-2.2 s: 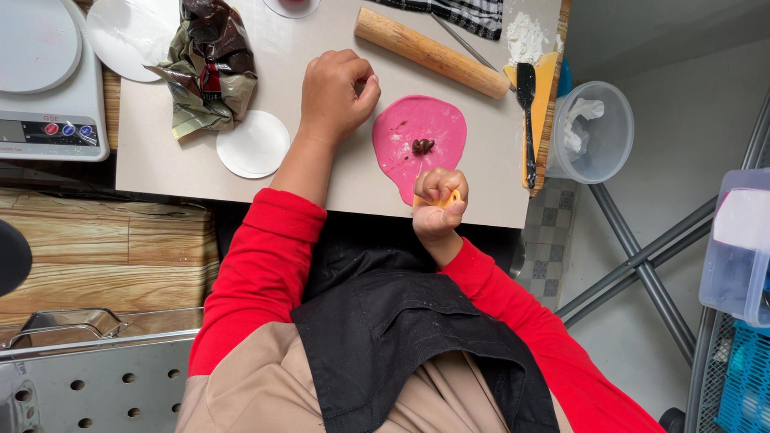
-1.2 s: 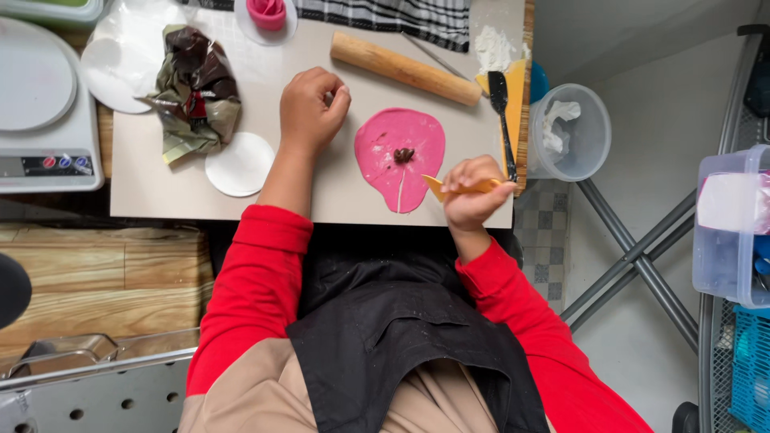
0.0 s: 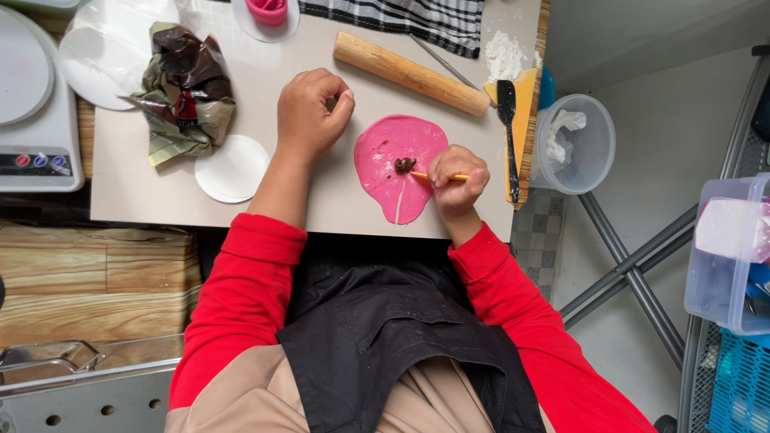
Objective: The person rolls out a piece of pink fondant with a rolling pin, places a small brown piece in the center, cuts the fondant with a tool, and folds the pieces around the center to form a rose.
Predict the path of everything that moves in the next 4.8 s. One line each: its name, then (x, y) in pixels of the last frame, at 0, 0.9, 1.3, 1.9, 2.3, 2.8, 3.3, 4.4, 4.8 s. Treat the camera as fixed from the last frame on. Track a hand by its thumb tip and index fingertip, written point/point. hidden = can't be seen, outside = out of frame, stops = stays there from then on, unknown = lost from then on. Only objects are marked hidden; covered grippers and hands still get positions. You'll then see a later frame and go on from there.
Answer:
small orange plastic scraper: (443, 177) (467, 183) (507, 169) (445, 144) (440, 143) (445, 134) (452, 127) (407, 130) (405, 136)
right hand: (482, 169)/(438, 185) (514, 176)/(467, 189) (566, 161)/(525, 174) (475, 122)/(454, 149) (470, 120)/(452, 146) (473, 107)/(456, 135) (481, 100)/(462, 126) (447, 109)/(431, 139) (440, 122)/(429, 146)

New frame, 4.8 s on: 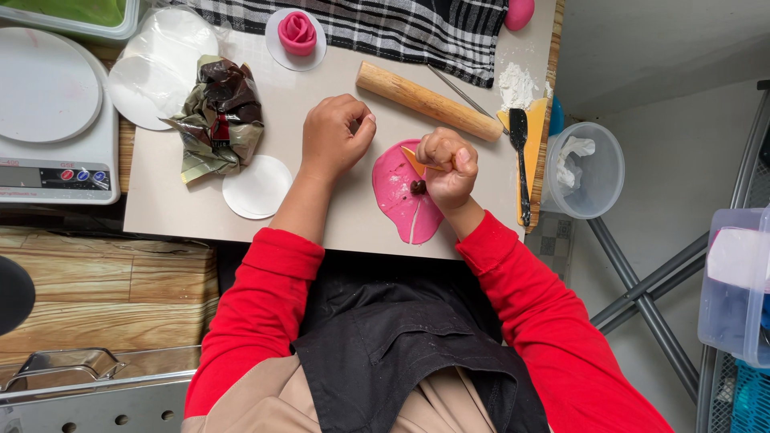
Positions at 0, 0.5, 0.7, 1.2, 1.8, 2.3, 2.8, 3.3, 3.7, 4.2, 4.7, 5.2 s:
small orange plastic scraper: (426, 161) (417, 156) (416, 155) (409, 145) (426, 142) (389, 161) (406, 170) (413, 174) (415, 175) (401, 172) (393, 174) (368, 176)
left hand: (371, 116)/(364, 128) (371, 116)/(365, 130) (372, 117)/(365, 130) (371, 117)/(365, 130) (398, 151)/(396, 122) (393, 176)/(388, 180) (403, 183)/(400, 186) (408, 183)/(404, 185) (406, 186)/(403, 184) (397, 184)/(391, 190) (390, 184)/(386, 189) (367, 187)/(365, 191)
right hand: (459, 150)/(448, 172) (449, 132)/(440, 157) (442, 123)/(436, 152) (419, 117)/(416, 147) (468, 112)/(442, 137) (547, 192)/(529, 166) (541, 203)/(533, 187) (542, 198)/(535, 185) (539, 198)/(532, 185) (539, 199)/(532, 188) stops

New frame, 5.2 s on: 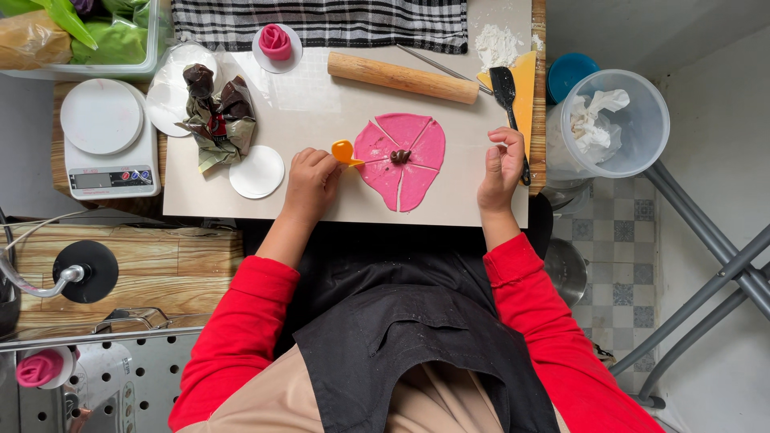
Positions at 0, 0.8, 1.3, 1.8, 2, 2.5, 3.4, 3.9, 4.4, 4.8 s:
small orange plastic scraper: (345, 154) (301, 100) (322, 112) stops
left hand: (343, 163)/(341, 167) (312, 129)/(306, 138) (318, 138)/(316, 122) (327, 143)/(314, 169) (318, 147)/(319, 166) (325, 141)/(323, 153) (407, 204)/(403, 202) (408, 190)/(405, 193) (398, 176)/(398, 176) (381, 171)/(391, 167)
right hand: (495, 147)/(493, 141) (502, 140)/(498, 135) (503, 139)/(496, 137) (491, 138)/(483, 144) (483, 136)/(477, 148) (477, 137)/(468, 149) (445, 169)/(448, 168) (441, 179)/(444, 171) (427, 169)/(429, 167) (419, 158)/(417, 158)

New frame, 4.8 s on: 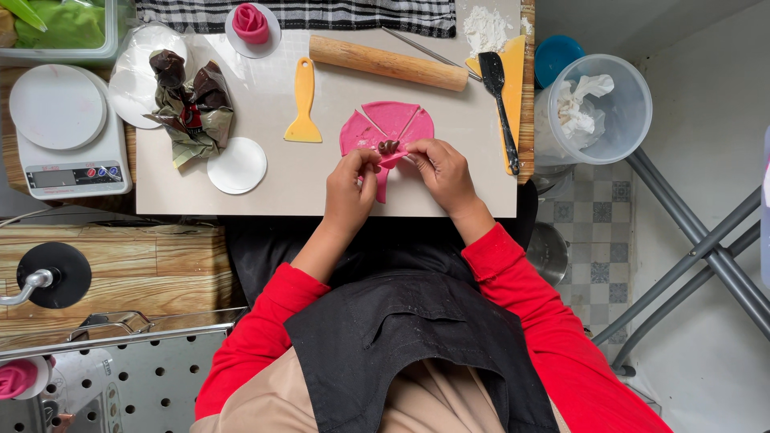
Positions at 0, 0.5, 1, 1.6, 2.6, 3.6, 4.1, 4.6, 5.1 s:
thin metal stick: (431, 54) (431, 54) (431, 54) (431, 54) (431, 54) (431, 54) (431, 54) (416, 47) (456, 80)
left hand: (367, 164)/(378, 160) (379, 167)/(377, 164) (372, 162)/(372, 158) (368, 152)/(374, 146) (372, 143)/(381, 139) (365, 144)/(377, 127) (353, 147)/(363, 123) (331, 128)/(338, 115) (337, 128)/(346, 117)
right hand: (407, 150)/(405, 151) (406, 151)/(401, 153) (398, 136)/(391, 138) (392, 132)/(381, 130) (384, 134)/(382, 121) (399, 132)/(396, 114) (427, 100)/(422, 99) (427, 50)/(431, 50) (438, 37)/(438, 27)

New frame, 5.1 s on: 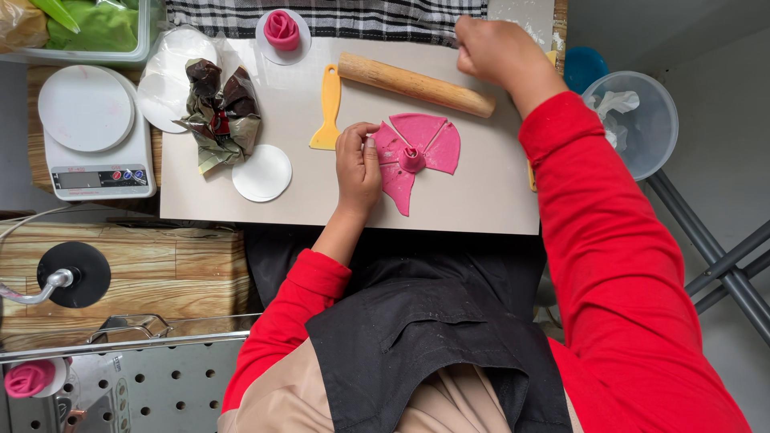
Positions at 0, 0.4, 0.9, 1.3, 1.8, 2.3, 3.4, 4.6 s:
thin metal stick: (489, 95) (544, 142) (479, 169) (474, 168) (478, 166) (480, 163) (481, 156) (479, 154)
left hand: (368, 141)/(377, 130) (379, 132)/(389, 121) (373, 102)/(392, 85) stops
right hand: (470, 50)/(470, 40) (518, 143)/(528, 137) (472, 170)/(482, 172) (466, 170)/(477, 171) (472, 168)/(480, 170) (475, 164)/(481, 166) (478, 159)/(483, 163) (476, 155)/(480, 159)

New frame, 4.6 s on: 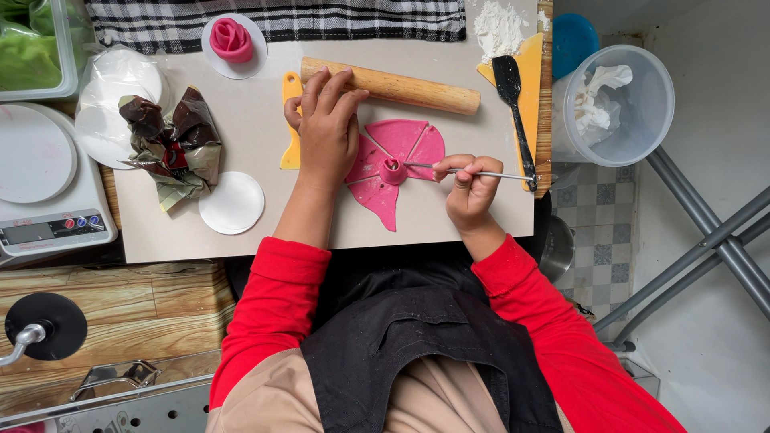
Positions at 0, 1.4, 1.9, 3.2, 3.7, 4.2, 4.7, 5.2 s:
thin metal stick: (468, 171) (469, 126) (463, 128) (442, 140) (441, 132) (450, 137) (441, 140) (439, 142)
left hand: (347, 115)/(366, 96) (353, 99)/(371, 94) (351, 109)/(368, 99) stops
right hand: (465, 171)/(470, 174) (449, 125)/(453, 123) (435, 140)/(444, 131) (416, 149)/(421, 144) (417, 144)/(422, 141) (425, 148)/(427, 145) (417, 150)/(419, 148) (413, 151)/(414, 148)

